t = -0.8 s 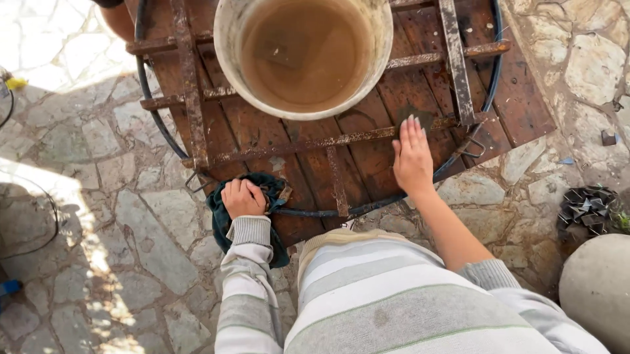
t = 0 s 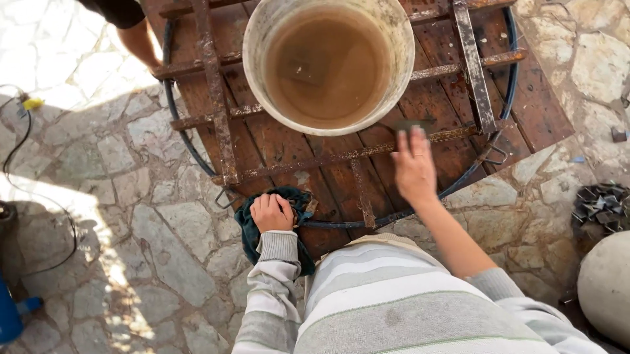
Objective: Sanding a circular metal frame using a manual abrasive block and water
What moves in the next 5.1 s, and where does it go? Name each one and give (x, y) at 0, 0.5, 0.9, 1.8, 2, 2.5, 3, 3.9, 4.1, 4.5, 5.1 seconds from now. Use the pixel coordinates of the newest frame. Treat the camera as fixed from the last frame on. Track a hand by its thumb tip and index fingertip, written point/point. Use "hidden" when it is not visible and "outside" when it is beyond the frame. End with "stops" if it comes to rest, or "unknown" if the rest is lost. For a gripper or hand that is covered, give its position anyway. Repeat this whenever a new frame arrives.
dark square abrasive pad: (411, 131) (364, 151) (392, 142) (419, 131) (369, 149) (402, 131) (371, 146) (430, 128) (379, 146) (390, 142) (404, 123)
right hand: (389, 156)/(394, 136) (360, 172)/(365, 150) (384, 171)/(386, 150) (397, 157)/(401, 137) (368, 175)/(367, 155) (385, 159)/(388, 138) (368, 170)/(370, 147) (403, 150)/(413, 130) (376, 170)/(380, 148) (384, 165)/(389, 144) (392, 148)/(400, 128)

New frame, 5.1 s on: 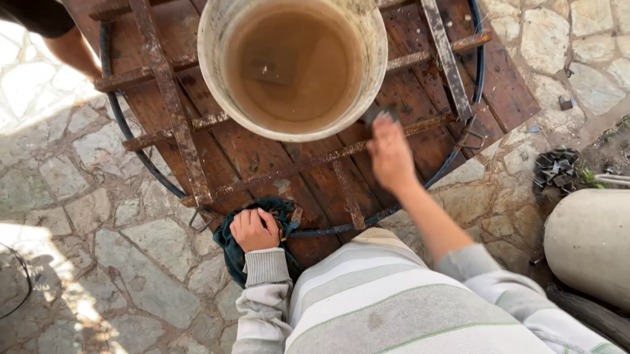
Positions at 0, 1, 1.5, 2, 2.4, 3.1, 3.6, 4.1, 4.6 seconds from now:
dark square abrasive pad: (380, 119) (434, 108) (384, 127) (418, 125) (427, 120) (436, 113) (388, 136) (436, 118) (390, 123)
right hand: (371, 146)/(376, 124) (407, 133)/(418, 111) (375, 154)/(379, 131) (405, 153)/(408, 129) (410, 148)/(412, 126) (416, 140)/(420, 116) (386, 163)/(385, 140) (413, 145)/(417, 122) (386, 153)/(385, 128)

